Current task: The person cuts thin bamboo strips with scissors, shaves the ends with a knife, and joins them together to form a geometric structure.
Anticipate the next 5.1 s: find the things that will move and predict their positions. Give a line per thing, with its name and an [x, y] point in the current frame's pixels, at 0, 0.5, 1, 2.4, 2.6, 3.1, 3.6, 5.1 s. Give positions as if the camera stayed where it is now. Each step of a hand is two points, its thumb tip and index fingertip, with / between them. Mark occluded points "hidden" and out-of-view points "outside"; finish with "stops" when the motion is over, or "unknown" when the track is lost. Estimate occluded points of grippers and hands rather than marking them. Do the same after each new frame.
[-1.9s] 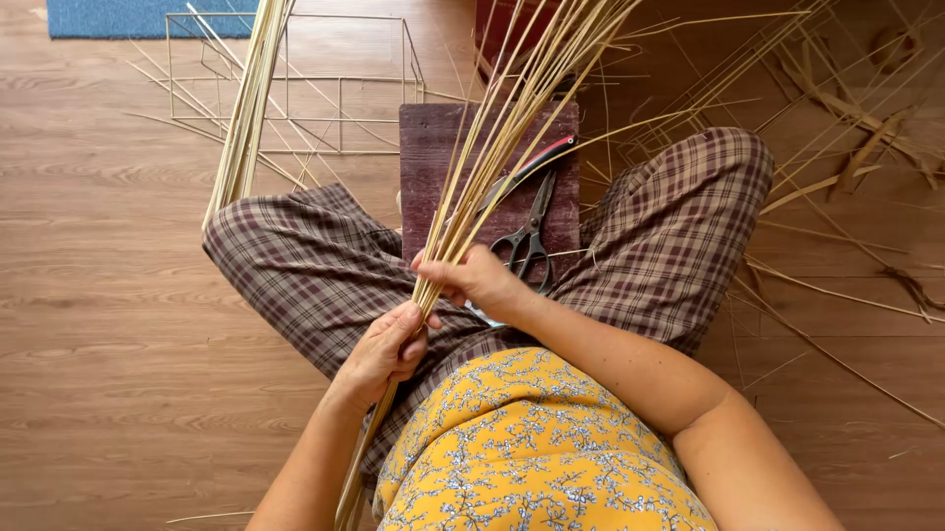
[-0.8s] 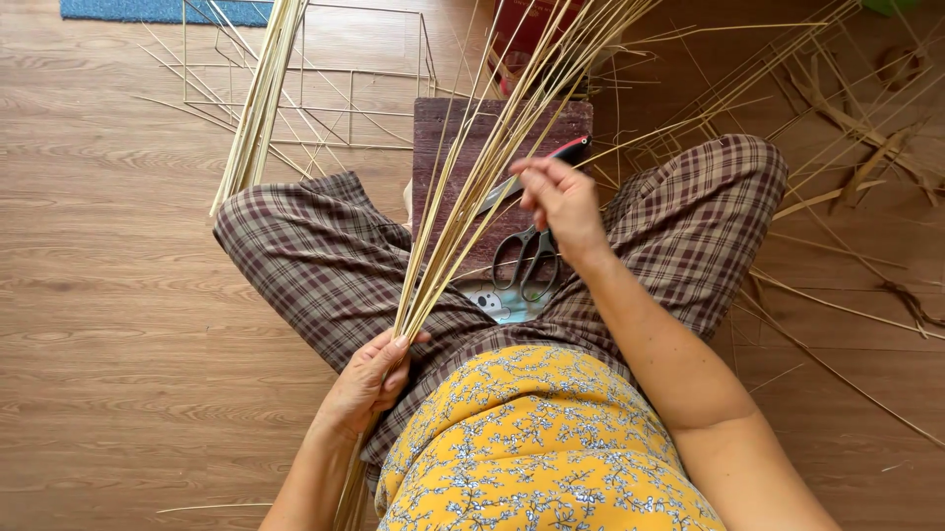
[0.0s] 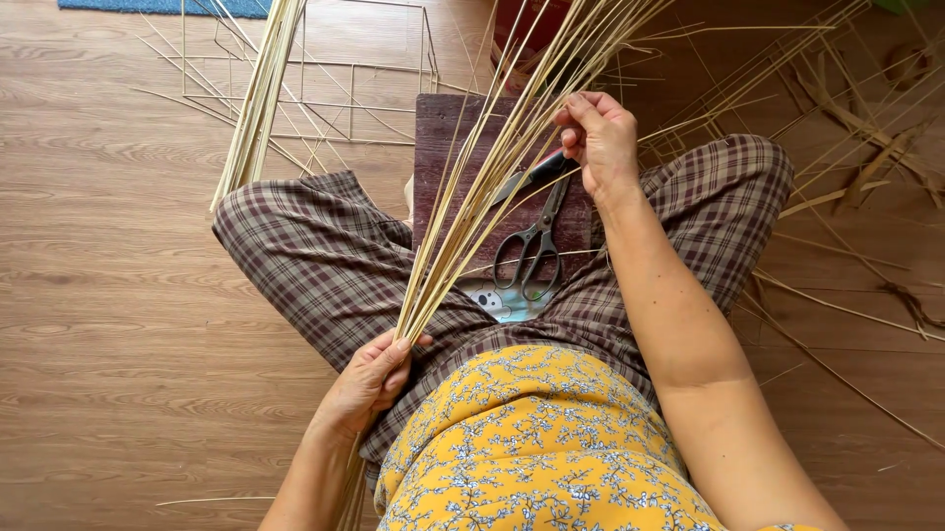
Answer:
right hand: [573, 95]/[570, 102] [539, 141]/[523, 150] [520, 130]/[507, 124] [539, 130]/[532, 125] [533, 124]/[530, 130] [549, 131]/[542, 149] [558, 128]/[554, 130] [550, 119]/[545, 123]

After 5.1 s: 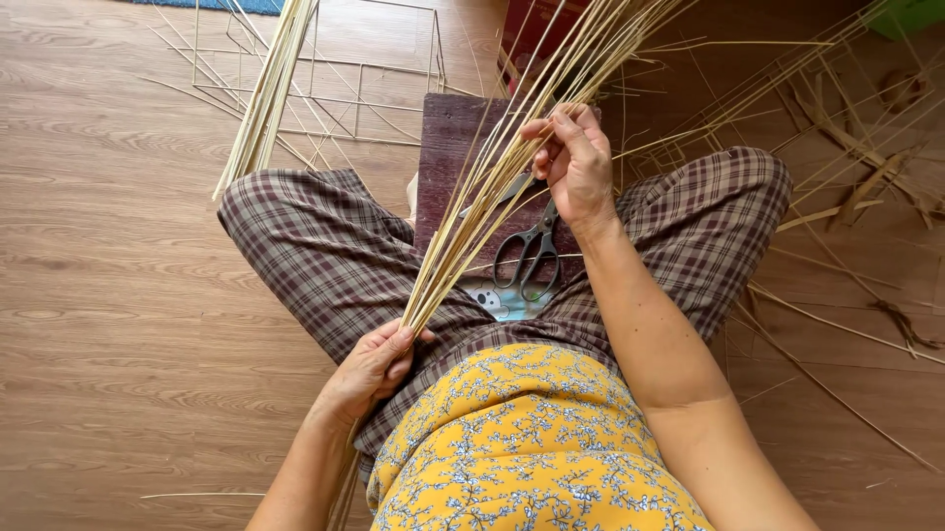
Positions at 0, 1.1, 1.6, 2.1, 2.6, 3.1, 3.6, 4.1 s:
bundle of thin bamboo strips: [453, 251] [456, 259] stops
single long bamboo strip: hidden [739, 160] [776, 163] [857, 169] hidden hidden hidden hidden
right hand: [563, 113]/[558, 116] outside/[939, 34] unknown

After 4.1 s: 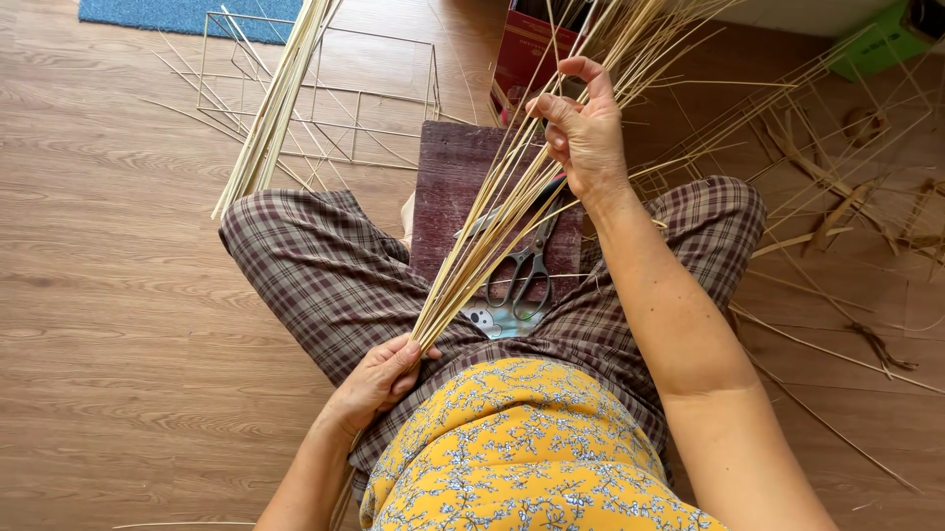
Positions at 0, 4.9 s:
right hand: [543, 94]/[561, 65] [941, 291]/outside

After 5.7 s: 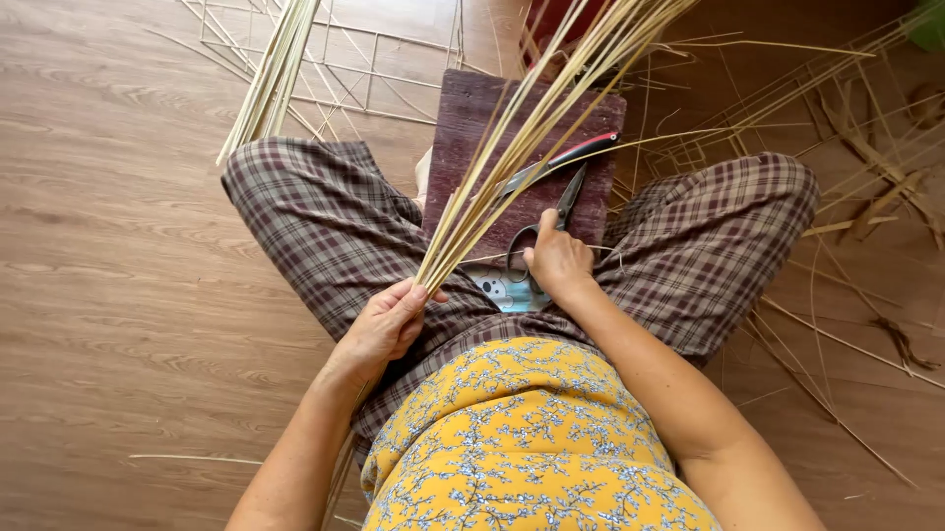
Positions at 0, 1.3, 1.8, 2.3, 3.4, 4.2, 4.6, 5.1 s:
bundle of thin bamboo strips: [461, 236] [452, 251] [449, 256] [446, 252] [473, 265] [480, 237] stops
gray-handled scissors: [558, 218] [556, 293] [521, 271] [568, 254] [519, 234] [582, 287] [529, 264] [527, 262]
left hand: [422, 287]/[442, 299] [413, 293]/[430, 308] [416, 294]/[431, 313] [406, 301]/[429, 297] [452, 290]/[461, 300] [462, 254]/[478, 272] stops
right hand: [526, 248]/[551, 222] [541, 304]/[536, 278] [509, 284]/[503, 272] [539, 267]/[533, 252] [475, 244]/[483, 226] [566, 307]/[560, 305] [518, 280]/[517, 282] [510, 280]/[514, 287]

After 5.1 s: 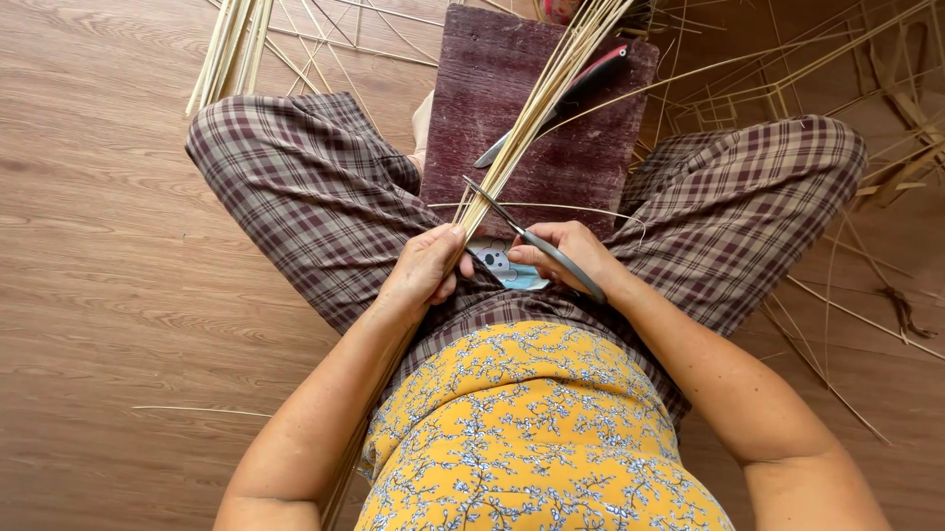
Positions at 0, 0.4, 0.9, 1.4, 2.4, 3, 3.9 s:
left hand: [457, 228]/[474, 242] [454, 230]/[475, 229] [460, 228]/[474, 227] [456, 231]/[467, 222] [463, 232]/[462, 237] stops
right hand: [512, 254]/[516, 260] [514, 255]/[515, 259] [508, 248]/[513, 252] [510, 258]/[520, 257] [498, 246]/[513, 244] [497, 248]/[509, 236] [489, 246]/[506, 231]

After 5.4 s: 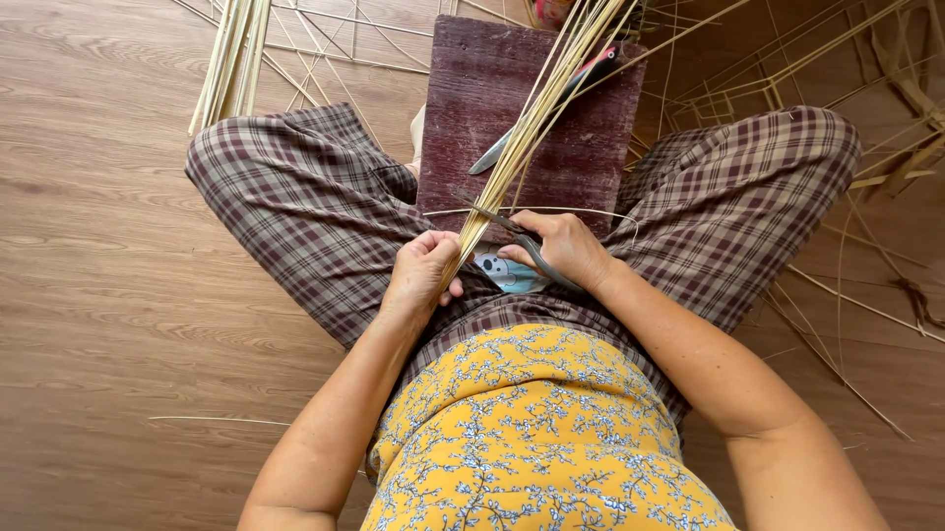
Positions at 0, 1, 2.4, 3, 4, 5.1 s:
bundle of thin bamboo strips: [474, 226] [471, 232] [476, 223] [472, 229] [465, 241] [454, 259]
right hand: [499, 256]/[513, 228] [497, 254]/[511, 225] [492, 245]/[505, 249] [489, 248]/[513, 239] [484, 253]/[504, 234] [494, 265]/[513, 244]

